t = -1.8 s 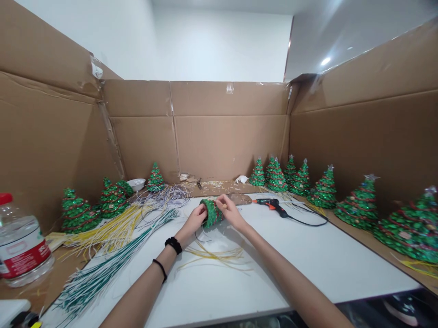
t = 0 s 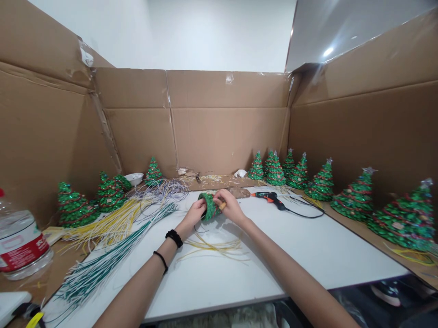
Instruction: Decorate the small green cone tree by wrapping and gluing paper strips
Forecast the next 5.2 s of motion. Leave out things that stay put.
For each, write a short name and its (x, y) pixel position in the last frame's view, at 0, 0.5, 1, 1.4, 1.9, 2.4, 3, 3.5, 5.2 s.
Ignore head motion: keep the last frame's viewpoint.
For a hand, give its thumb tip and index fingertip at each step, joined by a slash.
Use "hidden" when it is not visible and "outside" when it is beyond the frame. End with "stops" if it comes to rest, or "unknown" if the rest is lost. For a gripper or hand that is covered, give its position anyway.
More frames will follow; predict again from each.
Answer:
wooden-handled awl: (222, 206) hidden hidden hidden hidden (221, 201) (219, 199) (219, 198) (244, 193)
right hand: (214, 199)/(215, 202) (212, 198)/(216, 200) (211, 198)/(216, 200) (211, 199)/(214, 200) (219, 189)/(217, 196) (214, 199)/(210, 199) (213, 199)/(211, 200) (213, 199)/(212, 200) (231, 181)/(233, 202)

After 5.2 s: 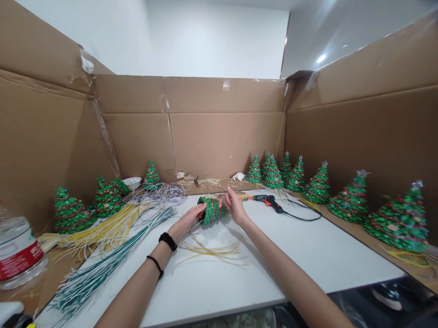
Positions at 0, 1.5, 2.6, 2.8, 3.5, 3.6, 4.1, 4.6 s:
wooden-handled awl: (242, 197) (235, 206) (233, 208) (232, 208) (241, 200) (241, 200) (241, 200) (230, 215)
left hand: (207, 204)/(213, 207) (209, 206)/(215, 207) (210, 206)/(212, 211) (210, 205)/(210, 211) (205, 203)/(202, 202) (204, 203)/(201, 199) (206, 207)/(210, 203) (207, 207)/(210, 203)
right hand: (229, 185)/(231, 205) (219, 195)/(224, 213) (216, 195)/(219, 216) (215, 196)/(220, 216) (225, 191)/(224, 210) (224, 191)/(224, 210) (225, 190)/(223, 210) (219, 197)/(216, 206)

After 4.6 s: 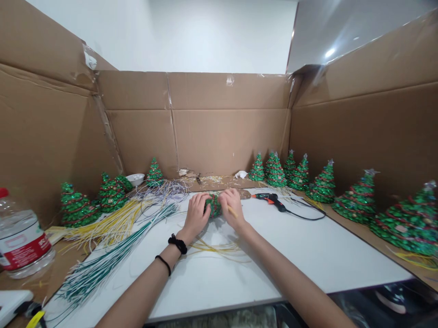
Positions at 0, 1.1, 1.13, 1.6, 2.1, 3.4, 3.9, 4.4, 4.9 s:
wooden-handled awl: (232, 212) (214, 214) (214, 214) (224, 204) (221, 206) (218, 203) (198, 238) (205, 219) (223, 191)
yellow paper strip: hidden hidden hidden hidden hidden hidden hidden (197, 221) (212, 202)
left hand: (209, 204)/(212, 200) (207, 203)/(212, 199) (207, 203)/(212, 199) (207, 202)/(211, 198) (207, 203)/(212, 198) (207, 200)/(209, 201) (194, 196)/(195, 208) (194, 192)/(197, 203) (214, 199)/(213, 212)
right hand: (221, 194)/(218, 203) (215, 201)/(213, 203) (215, 201)/(213, 203) (225, 195)/(221, 197) (218, 197)/(220, 200) (212, 200)/(213, 206) (203, 241)/(205, 240) (207, 228)/(211, 228) (215, 192)/(214, 194)

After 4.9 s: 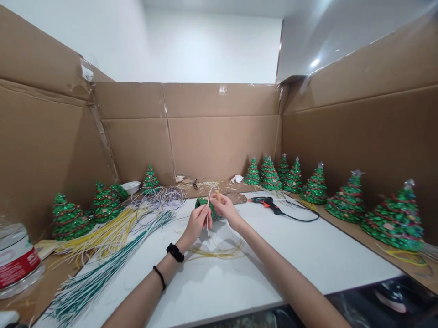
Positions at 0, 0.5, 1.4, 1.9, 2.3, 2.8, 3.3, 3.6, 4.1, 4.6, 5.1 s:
wooden-handled awl: (219, 197) (229, 192) (227, 191) (253, 187) (253, 187) (256, 187) (235, 191) (214, 208) (217, 205) (215, 206) (223, 205)
yellow paper strip: (208, 208) (214, 207) (213, 206) (230, 201) (229, 201) (229, 201) (216, 199) (207, 202) (207, 202) (206, 203) (205, 206)
left hand: (210, 205)/(210, 218) (216, 208)/(215, 221) (217, 208)/(217, 210) (219, 214)/(220, 221) (215, 213)/(217, 219) (215, 213)/(216, 219) (206, 203)/(207, 209) (207, 205)/(208, 212) (204, 202)/(204, 212) (203, 199)/(202, 213) (199, 212)/(196, 223)
right hand: (210, 198)/(211, 200) (216, 193)/(214, 196) (215, 194)/(215, 195) (241, 186)/(241, 183) (241, 187)/(242, 184) (245, 187)/(244, 182) (236, 193)/(234, 180) (213, 207)/(208, 209) (214, 206)/(209, 207) (212, 206)/(208, 207) (216, 209)/(220, 214)

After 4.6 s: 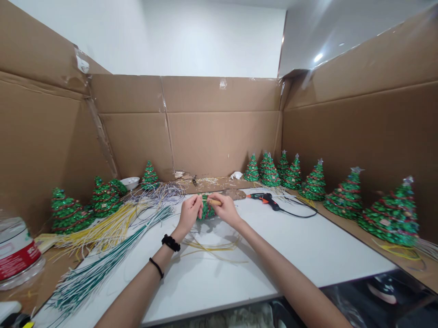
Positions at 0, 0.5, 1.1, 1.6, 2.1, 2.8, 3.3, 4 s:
left hand: (201, 195)/(201, 208) (198, 207)/(195, 218) (202, 204)/(200, 211) (198, 201)/(198, 210) (199, 206)/(202, 212) (206, 206)/(209, 208) (211, 208)/(212, 211) (203, 212)/(205, 216)
right hand: (211, 201)/(207, 203) (215, 204)/(218, 209) (218, 205)/(215, 206) (218, 202)/(215, 204) (218, 202)/(214, 202) (219, 204)/(214, 202) (220, 208)/(212, 201) (221, 208)/(209, 195)

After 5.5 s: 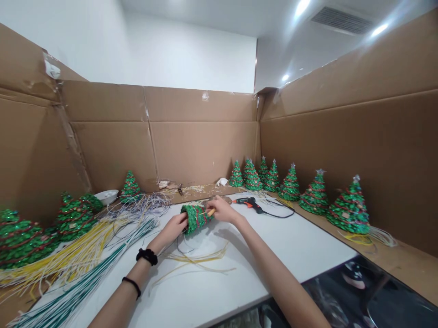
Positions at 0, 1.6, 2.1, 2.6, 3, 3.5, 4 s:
right hand: (210, 212)/(206, 215) (204, 212)/(206, 216) (205, 211)/(208, 215) (202, 207)/(206, 211) (207, 211)/(206, 214) (201, 211)/(202, 215) (203, 215)/(202, 217)

